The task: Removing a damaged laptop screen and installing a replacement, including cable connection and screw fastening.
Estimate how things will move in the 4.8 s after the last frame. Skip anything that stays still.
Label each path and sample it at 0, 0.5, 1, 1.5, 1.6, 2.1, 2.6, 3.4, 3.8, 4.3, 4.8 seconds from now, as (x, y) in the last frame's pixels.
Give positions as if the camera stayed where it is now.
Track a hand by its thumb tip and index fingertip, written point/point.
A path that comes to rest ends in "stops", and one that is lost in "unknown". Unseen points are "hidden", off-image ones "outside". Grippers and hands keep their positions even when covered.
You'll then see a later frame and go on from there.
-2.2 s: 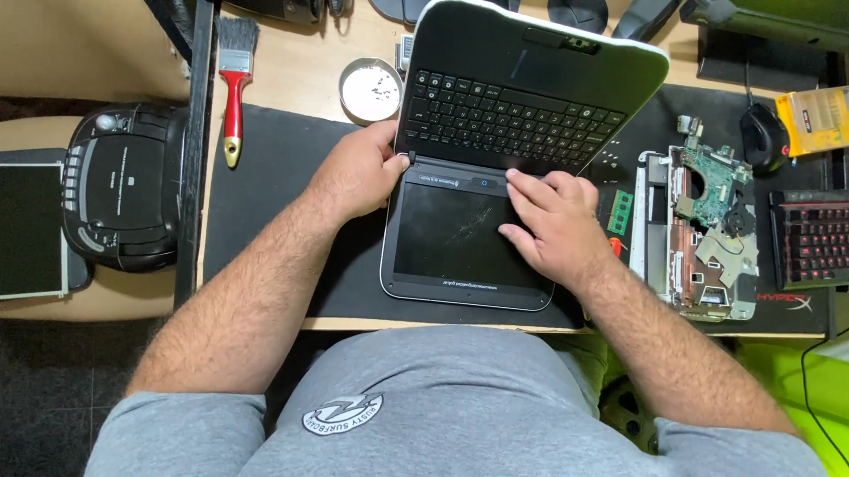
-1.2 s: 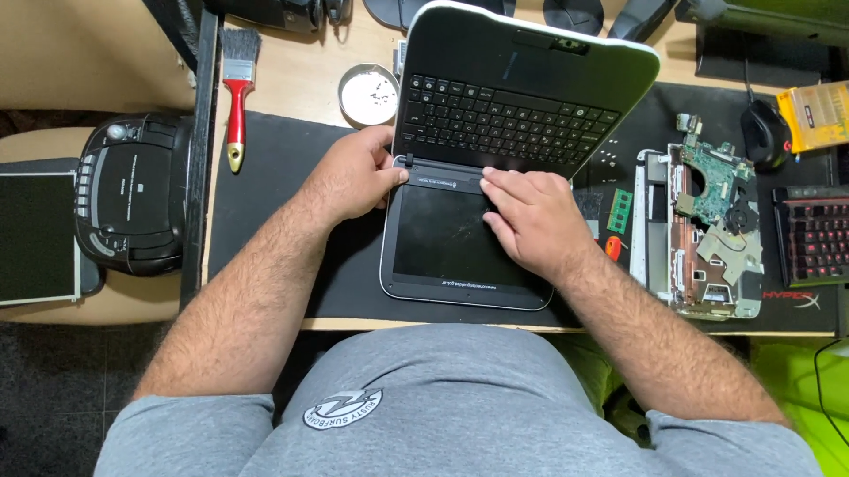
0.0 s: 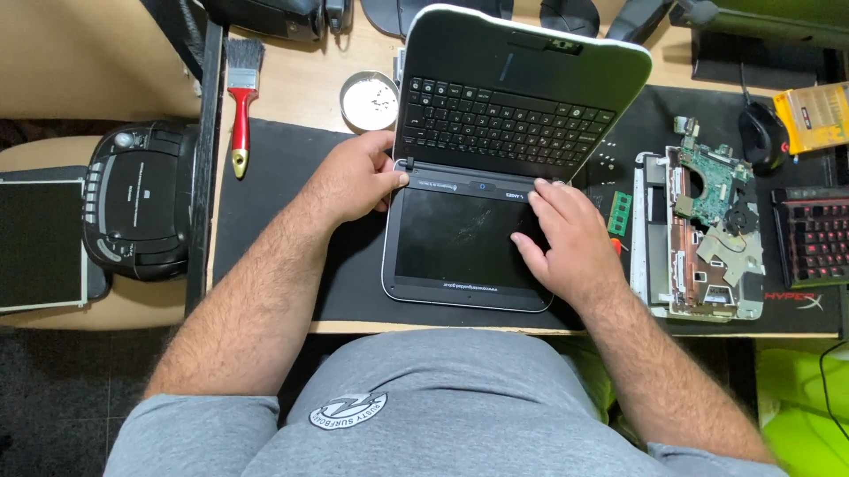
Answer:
orange-red screwdriver: (616, 248) (616, 248) (616, 248) (616, 248) (616, 248) (616, 248) (616, 248) (616, 248) (616, 248) (615, 268) (653, 243)
left hand: (403, 179)/(404, 140) (399, 189)/(403, 141) (393, 185)/(404, 137) (396, 185)/(405, 139) (397, 184)/(403, 141) (392, 206)/(403, 136) (385, 197)/(382, 148) (341, 167)/(340, 157) (343, 156)/(349, 152) (412, 177)/(417, 175) (510, 217)/(513, 219)
right hand: (516, 235)/(530, 195) (539, 232)/(559, 199) (552, 241)/(558, 216) (551, 262)/(557, 240) (551, 277)/(557, 244) (551, 290)/(558, 245) (556, 299)/(557, 246) (573, 287)/(579, 259) (580, 276)/(579, 261) (600, 287)/(600, 255) (621, 264)/(664, 187)

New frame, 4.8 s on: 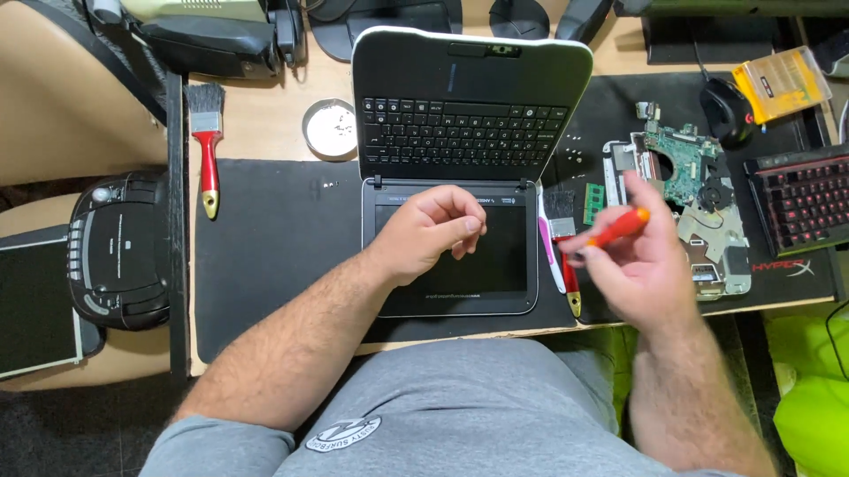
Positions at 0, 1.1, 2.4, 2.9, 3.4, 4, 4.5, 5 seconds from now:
orange-red screwdriver: (612, 232) (526, 234) (521, 243) (525, 245) (606, 197) (548, 180) (543, 181) (537, 182)
tiny silver screw: hidden (466, 216) (478, 239) (484, 245) (555, 190) hidden hidden hidden
left hand: (476, 223)/(479, 225) (462, 211)/(466, 209) (474, 233)/(478, 238) (478, 242)/(482, 242) (494, 296)/(503, 258) (489, 274)/(488, 229) stops
right hand: (591, 256)/(621, 175) (495, 233)/(538, 224) (495, 250)/(551, 219) (507, 255)/(570, 223) (587, 191)/(657, 169) (533, 183)/(565, 147) (529, 185)/(559, 147) (523, 188)/(544, 152)

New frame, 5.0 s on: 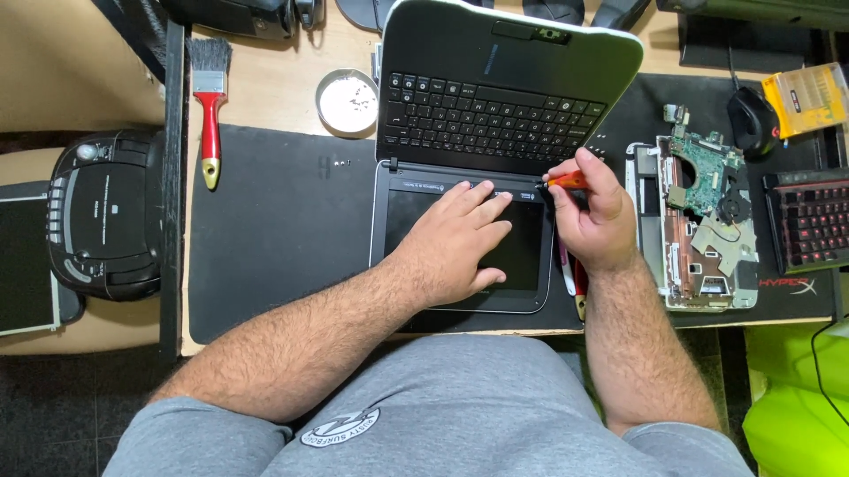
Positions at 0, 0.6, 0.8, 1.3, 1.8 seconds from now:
right hand: (549, 186)/(579, 149) (541, 187)/(560, 172) (554, 181)/(555, 158) (560, 180)/(575, 182) (557, 178)/(586, 180)

